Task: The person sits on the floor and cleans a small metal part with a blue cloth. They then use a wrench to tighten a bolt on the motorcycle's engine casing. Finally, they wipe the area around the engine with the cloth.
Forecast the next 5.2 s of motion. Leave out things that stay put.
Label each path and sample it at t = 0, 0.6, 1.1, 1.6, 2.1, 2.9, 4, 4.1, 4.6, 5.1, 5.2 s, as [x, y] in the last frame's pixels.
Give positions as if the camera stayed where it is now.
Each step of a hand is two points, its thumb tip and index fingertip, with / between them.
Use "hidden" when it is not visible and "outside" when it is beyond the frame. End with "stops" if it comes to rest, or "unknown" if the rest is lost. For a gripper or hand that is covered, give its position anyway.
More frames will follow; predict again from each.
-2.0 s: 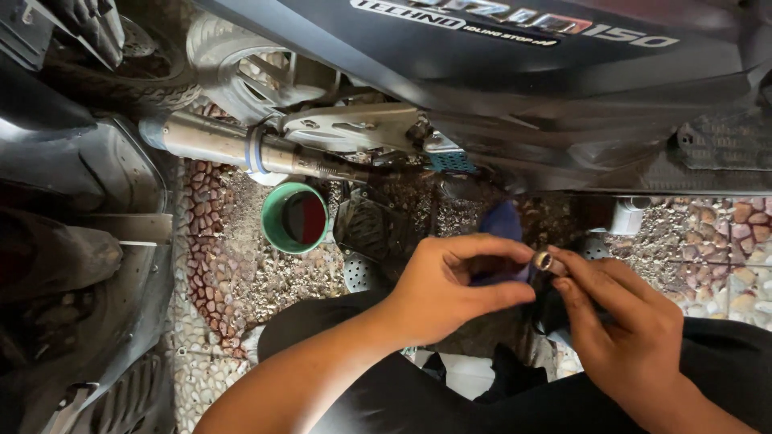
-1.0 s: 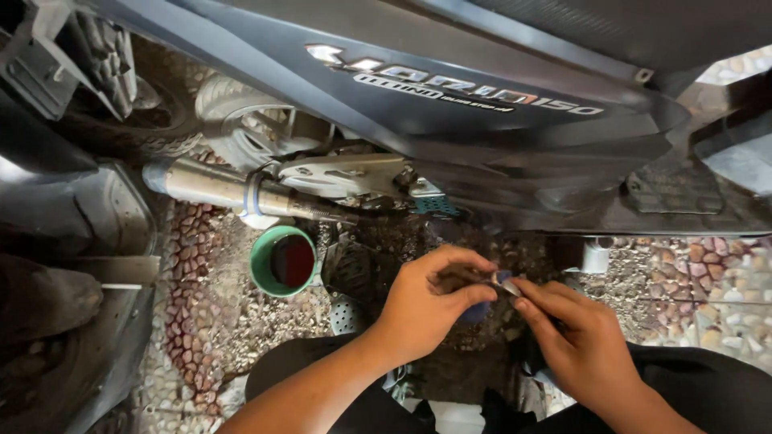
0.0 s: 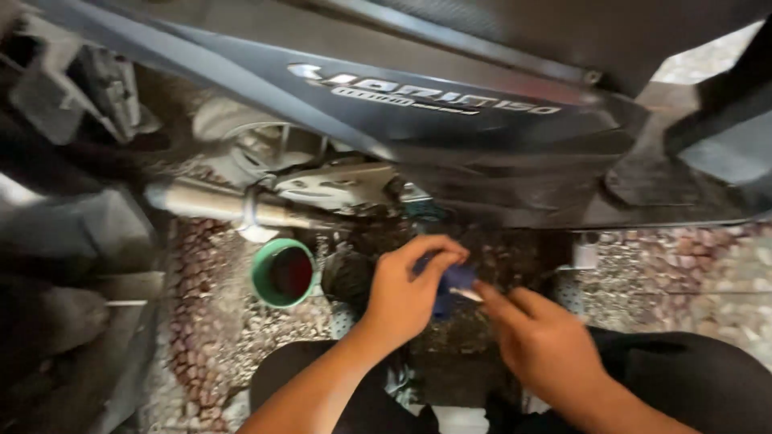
metal ring wrench: [470, 295] [509, 247] [514, 274] [493, 290] [486, 271] hidden hidden hidden hidden hidden hidden
blue cloth: [451, 285] [472, 323] [451, 282] [447, 277] [429, 292] stops
left hand: [451, 257]/[457, 256] [466, 288]/[470, 287] [462, 282]/[465, 261] [454, 271]/[457, 250] [374, 192]/[362, 157] [389, 191]/[378, 156] [372, 185]/[356, 151] [373, 185]/[355, 151] [373, 183]/[354, 150] [376, 182]/[361, 150] [376, 182]/[360, 151]
right hand: [494, 330]/[477, 291] [545, 278]/[539, 267] [531, 282]/[502, 289] [503, 288]/[484, 303] [484, 263]/[478, 268] [505, 223]/[505, 224] [506, 224]/[519, 216] [517, 227]/[526, 220] [485, 223]/[478, 215] [487, 222]/[474, 217] [489, 227]/[483, 218]

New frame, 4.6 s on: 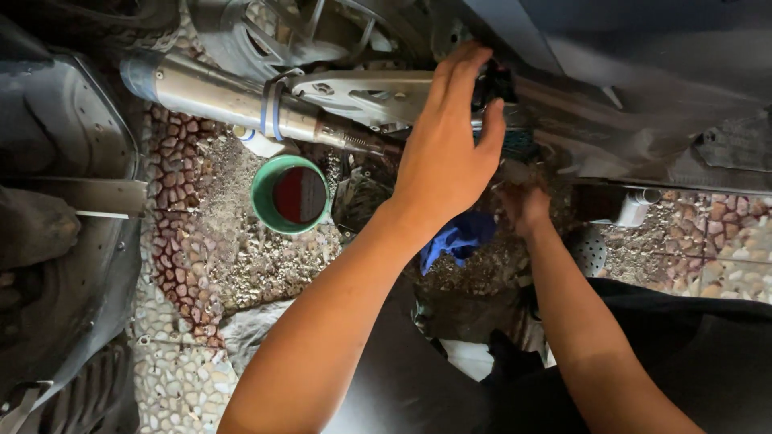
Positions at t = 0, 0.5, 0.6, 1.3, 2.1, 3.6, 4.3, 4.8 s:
left hand: [497, 104]/[485, 46] [500, 103]/[491, 49] [503, 104]/[493, 50] [509, 107]/[506, 54] [510, 106]/[499, 49] [508, 106]/[489, 56] [512, 108]/[495, 82] [508, 111]/[497, 100]
right hand: [526, 171]/[518, 160] [529, 170]/[513, 162] [527, 176]/[520, 164] [532, 172]/[528, 168] [530, 170]/[525, 162] [524, 171]/[519, 160] [517, 169]/[513, 163] [555, 168]/[563, 157]

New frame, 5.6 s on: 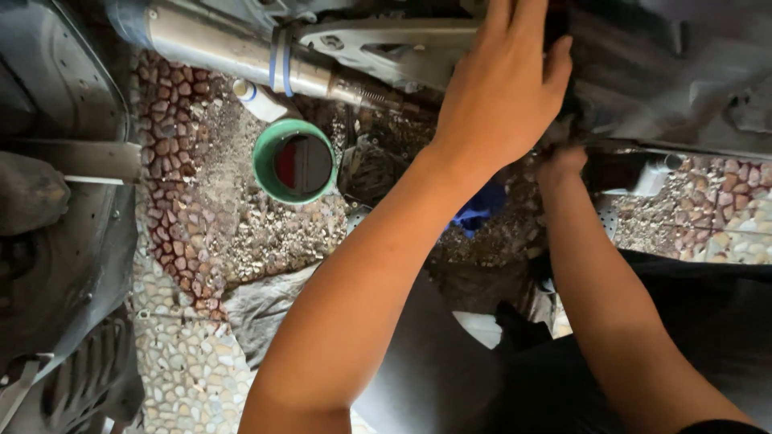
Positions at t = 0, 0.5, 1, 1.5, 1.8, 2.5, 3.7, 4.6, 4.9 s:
right hand: [580, 130]/[561, 115] [582, 116]/[561, 98] [561, 150]/[548, 142] [559, 136]/[562, 123] [564, 134]/[565, 127] [558, 144]/[553, 141] [541, 150]/[534, 140] [578, 150]/[585, 149] [545, 153]/[545, 149]

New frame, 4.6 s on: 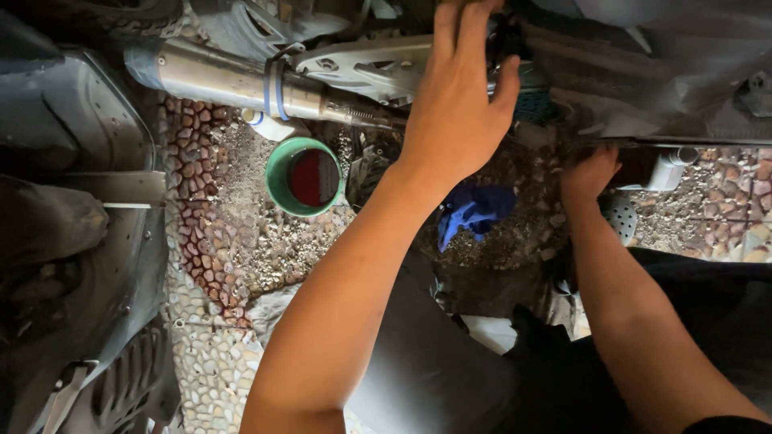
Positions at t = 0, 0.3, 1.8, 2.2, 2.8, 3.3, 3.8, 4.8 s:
left hand: [513, 58]/[495, 8] [514, 61]/[496, 8] [518, 67]/[500, 12] [515, 68]/[497, 17] [514, 73]/[494, 15] stops
right hand: [576, 148]/[583, 147] [539, 154]/[539, 150] [551, 145]/[558, 140] [546, 155]/[548, 147] [532, 139]/[516, 126] [531, 146]/[519, 138] [574, 163]/[588, 147] [522, 144]/[508, 134]

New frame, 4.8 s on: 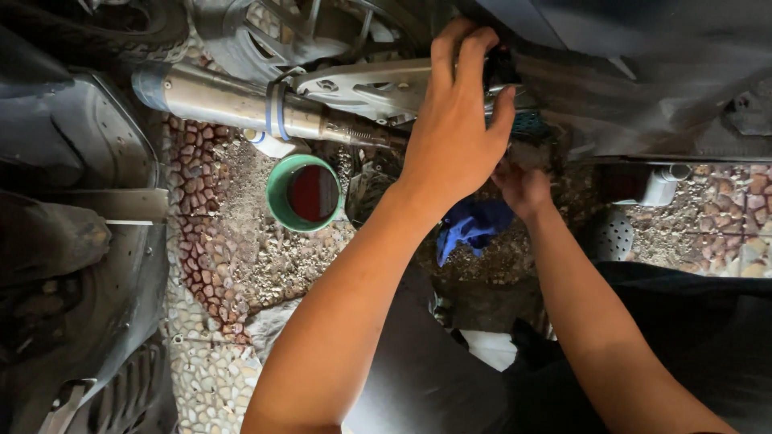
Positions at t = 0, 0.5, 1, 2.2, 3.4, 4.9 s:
left hand: [509, 91]/[493, 36] [513, 91]/[496, 38] [507, 93]/[492, 40] [514, 40]/outside [473, 31]/outside [495, 42]/outside
right hand: [520, 155]/[506, 144] [522, 155]/[512, 151] [559, 173]/[566, 161] [551, 169]/[546, 164] [551, 171]/[548, 156] [525, 170]/[520, 155]

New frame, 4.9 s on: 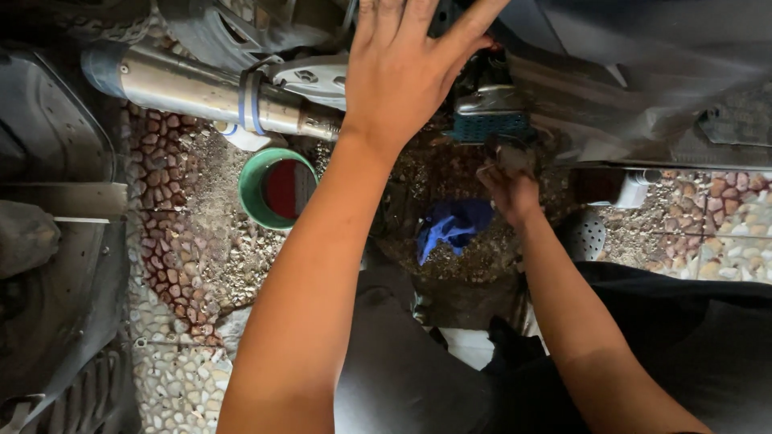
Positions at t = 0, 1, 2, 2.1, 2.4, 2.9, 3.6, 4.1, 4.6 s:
metal ring wrench: hidden hidden hidden hidden hidden hidden hidden [494, 185] [477, 175]
left hand: [477, 35]/outside [480, 29]/outside [493, 51]/outside [486, 53]/outside [469, 67]/outside [469, 59]/outside [471, 44]/outside [475, 45]/outside [444, 67]/outside
right hand: [507, 166]/[502, 151] [513, 160]/[509, 144] [512, 204]/[525, 201] [491, 226]/[500, 225] [476, 250]/[484, 240] [511, 162]/[505, 159] [489, 158]/[493, 147] [489, 182]/[485, 174] [506, 162]/[488, 155]

